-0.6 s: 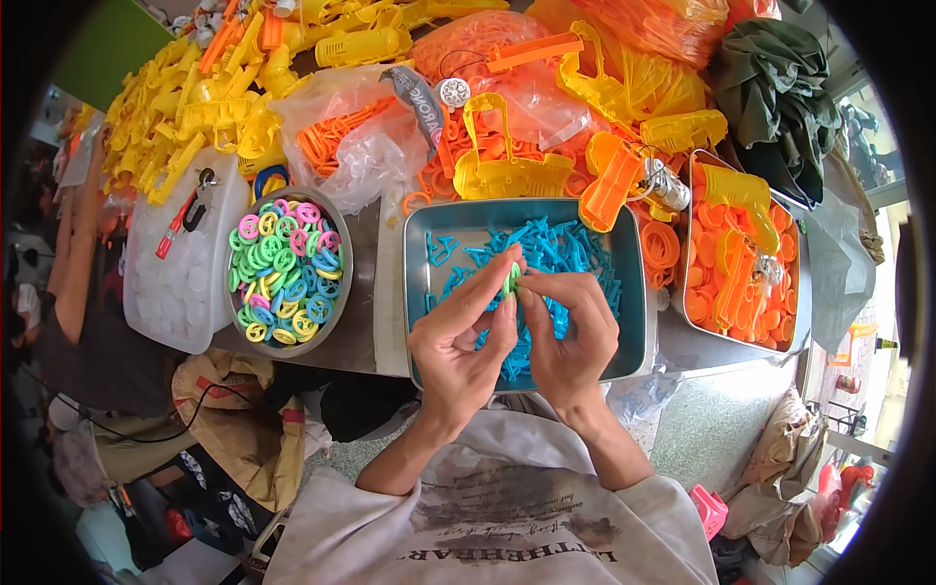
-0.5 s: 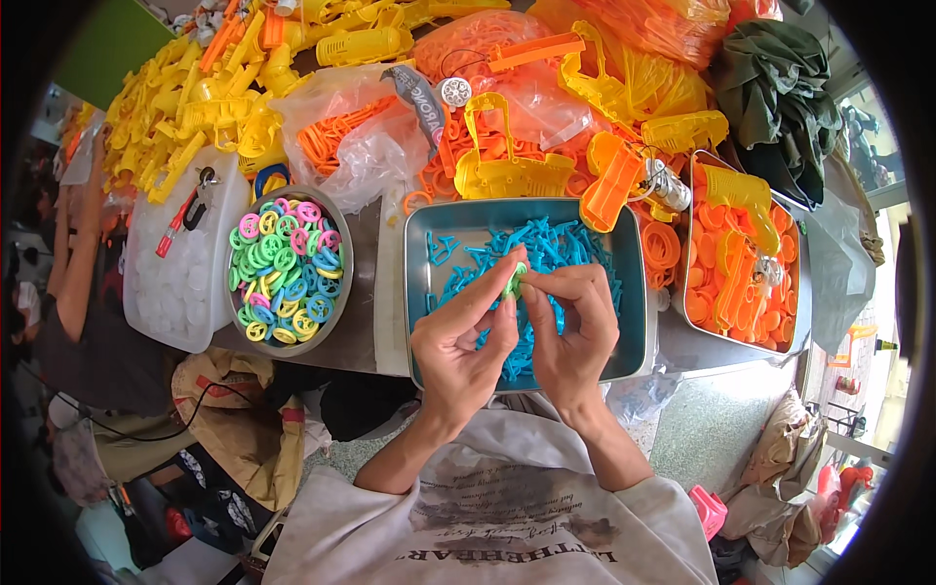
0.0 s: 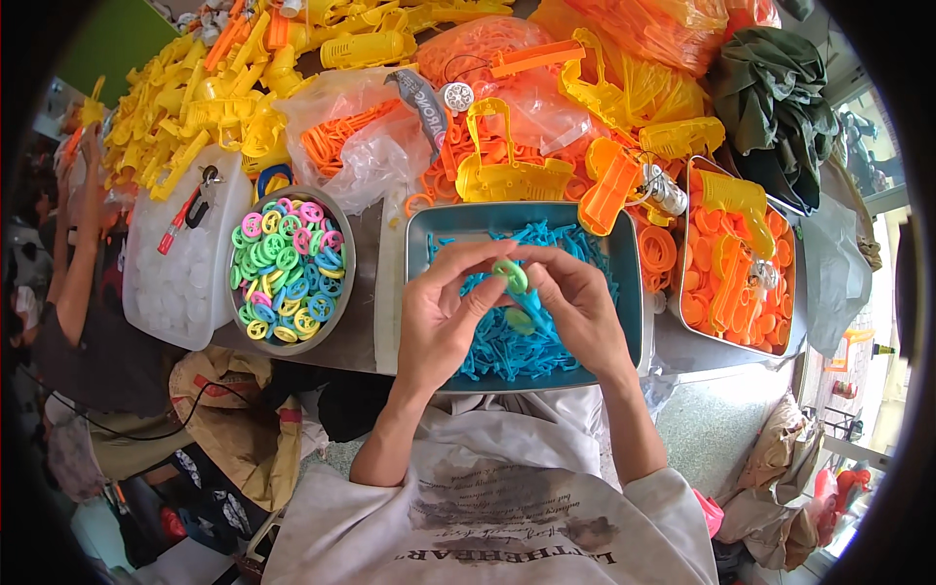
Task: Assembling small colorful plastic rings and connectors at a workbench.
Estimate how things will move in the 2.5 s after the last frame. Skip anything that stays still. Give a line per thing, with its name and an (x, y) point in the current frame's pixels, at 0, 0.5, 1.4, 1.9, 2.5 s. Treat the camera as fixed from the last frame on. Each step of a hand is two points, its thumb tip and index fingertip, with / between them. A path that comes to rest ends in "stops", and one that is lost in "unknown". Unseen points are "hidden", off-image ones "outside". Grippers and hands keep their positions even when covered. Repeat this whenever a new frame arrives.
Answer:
green plastic ring: (510, 275) (496, 265) (483, 269) (495, 279) (480, 269)
blue plastic connector with yellow ring: (529, 306) (531, 259) (527, 264) (536, 255) (520, 251)
left hand: (502, 278)/(508, 251) (501, 275)/(498, 239) (492, 275)/(500, 250) (522, 293)/(524, 253) (502, 274)/(505, 246)
right hand: (529, 270)/(509, 256) (543, 252)/(542, 226) (563, 266)/(537, 231) (534, 276)/(535, 230) (527, 264)/(524, 233)

